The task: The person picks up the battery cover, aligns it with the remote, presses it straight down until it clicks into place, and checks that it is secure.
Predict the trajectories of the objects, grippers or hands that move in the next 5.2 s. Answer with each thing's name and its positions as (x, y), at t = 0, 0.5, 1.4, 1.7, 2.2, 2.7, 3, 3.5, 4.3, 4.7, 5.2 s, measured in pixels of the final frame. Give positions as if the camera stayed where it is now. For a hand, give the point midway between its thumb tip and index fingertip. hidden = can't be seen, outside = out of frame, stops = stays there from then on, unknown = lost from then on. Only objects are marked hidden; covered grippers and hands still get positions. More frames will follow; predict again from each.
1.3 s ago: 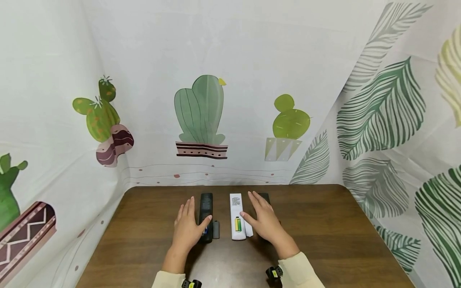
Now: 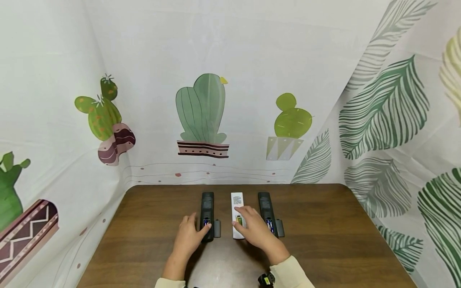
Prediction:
left hand: (203, 220) (203, 222) (205, 227) (207, 229) (208, 229) (208, 229) (208, 229) (207, 228) (208, 226) stops
right hand: (235, 216) (231, 220) (222, 224) (220, 225) (219, 225) (217, 226) (216, 226) (216, 227) (218, 227) (217, 226) (219, 222)

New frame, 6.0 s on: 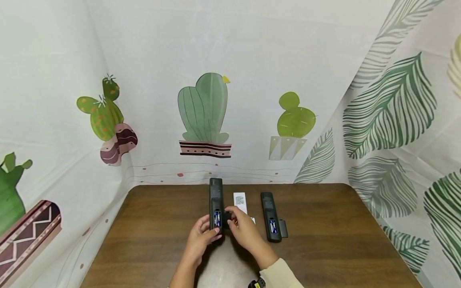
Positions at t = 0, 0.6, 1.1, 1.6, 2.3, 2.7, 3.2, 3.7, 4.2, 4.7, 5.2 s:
black remote control: (217, 207) (221, 208) (222, 208) (223, 208) stops
left hand: (216, 223) (220, 224) (221, 225) (222, 225) (223, 225) (223, 225) (223, 225) (224, 225) stops
right hand: (228, 216) (230, 213) (227, 213) (225, 215) (225, 215) (226, 216) (226, 216) (230, 210) (231, 207) (232, 207) (229, 210)

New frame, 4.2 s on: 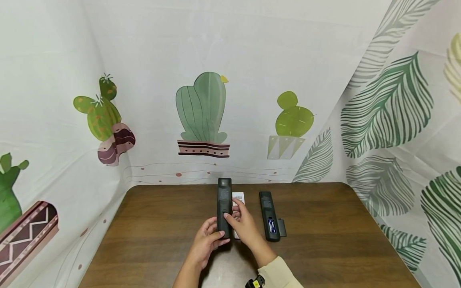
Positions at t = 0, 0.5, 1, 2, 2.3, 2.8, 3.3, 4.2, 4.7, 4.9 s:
black remote control: (225, 208) (226, 208) (225, 208) (223, 208) (220, 208) (218, 209) (216, 210) (212, 212) stops
black battery cover: (224, 220) (225, 220) (224, 220) (222, 220) (220, 219) (218, 220) (216, 221) (212, 222) stops
left hand: (223, 226) (225, 227) (224, 228) (222, 226) (219, 224) (217, 224) (214, 223) (209, 223) stops
right hand: (229, 206) (230, 207) (227, 210) (228, 209) (227, 210) (225, 211) (223, 215) (218, 219) (217, 222) (217, 223)

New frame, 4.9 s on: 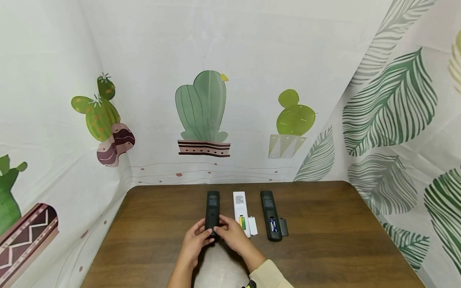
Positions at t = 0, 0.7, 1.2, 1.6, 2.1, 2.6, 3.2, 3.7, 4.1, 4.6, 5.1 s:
left hand: (210, 225) (211, 227) (209, 228) (208, 228) (208, 228) (208, 229) (206, 227) (209, 224) (214, 224) (219, 224) (223, 226)
right hand: (218, 223) (218, 225) (217, 225) (217, 226) (217, 227) (216, 227) (216, 226) (216, 224) (220, 222) (226, 220) (235, 220)

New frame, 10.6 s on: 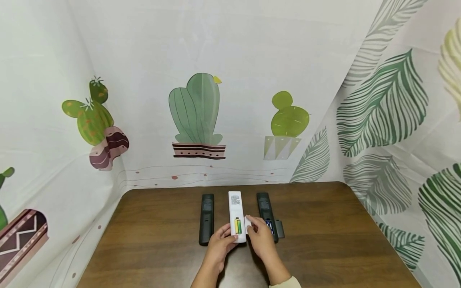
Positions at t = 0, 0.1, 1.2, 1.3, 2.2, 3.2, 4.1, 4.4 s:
white battery cover: (248, 223) (248, 222) (241, 223) (240, 223) stops
right hand: (249, 222) (249, 222) (244, 218) (243, 219) (241, 222) (243, 220) (241, 216) (241, 216)

